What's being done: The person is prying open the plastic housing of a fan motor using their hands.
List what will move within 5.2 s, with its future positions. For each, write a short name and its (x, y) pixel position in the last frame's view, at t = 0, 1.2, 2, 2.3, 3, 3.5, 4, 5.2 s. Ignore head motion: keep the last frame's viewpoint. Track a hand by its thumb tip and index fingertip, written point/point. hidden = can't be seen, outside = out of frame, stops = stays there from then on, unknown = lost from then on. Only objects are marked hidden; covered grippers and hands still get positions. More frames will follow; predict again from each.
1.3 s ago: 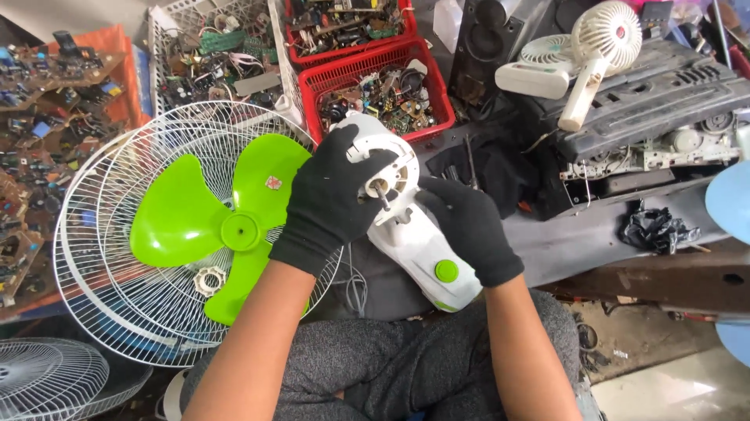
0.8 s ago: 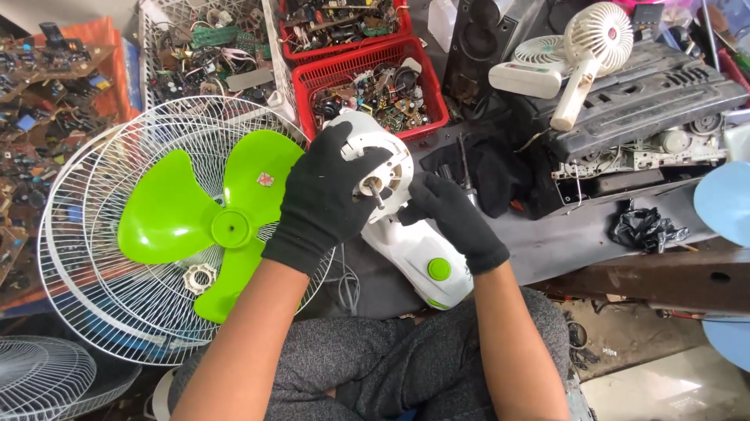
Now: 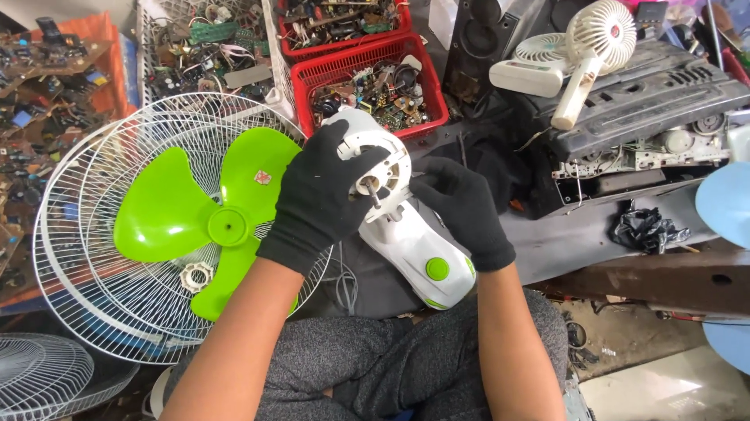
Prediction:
white fan motor and base with green knob: (388, 203) (391, 203) (394, 211) (389, 209) (398, 205) (397, 205) (401, 198) (398, 189)
left hand: (377, 189)/(383, 150) (378, 189)/(384, 151) (392, 217)/(347, 171) (389, 284)/(361, 263) (425, 314)/(402, 262) (408, 294)/(396, 260) (398, 288)/(398, 260) (346, 306)/(373, 254)
right hand: (407, 191)/(415, 173) (360, 221)/(384, 197) (362, 227)/(384, 201) (364, 227)/(388, 196) (368, 227)/(379, 208) (369, 224)/(390, 201) (368, 224)/(408, 202) (369, 232)/(418, 209)

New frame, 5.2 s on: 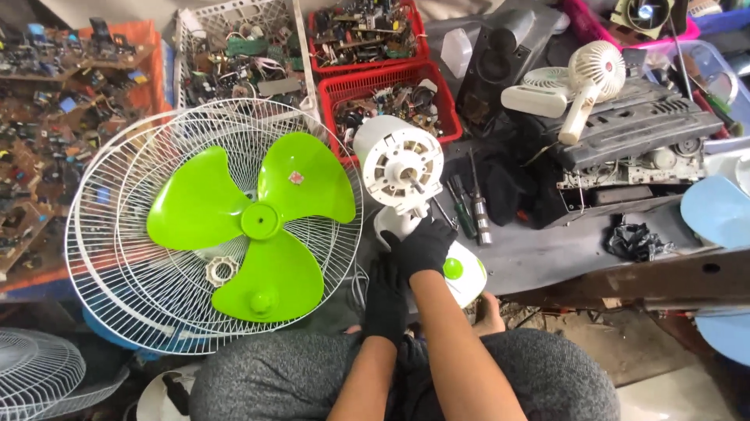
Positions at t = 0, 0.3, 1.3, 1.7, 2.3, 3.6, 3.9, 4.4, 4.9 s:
left hand: (357, 312)/(382, 263) (403, 292)/(399, 272) (408, 300)/(404, 275) (405, 296)/(397, 270) (395, 282)/(396, 259) (411, 305)/(403, 260) (420, 294)/(406, 256) (432, 290)/(417, 251) (416, 292)/(422, 259)
right hand: (384, 239)/(428, 219) (383, 235)/(430, 214) (388, 237)/(432, 216) (390, 237)/(433, 214) (385, 242)/(418, 206) (391, 242)/(434, 207) (402, 240)/(426, 214) (420, 188)/(433, 149) (421, 186)/(429, 153)

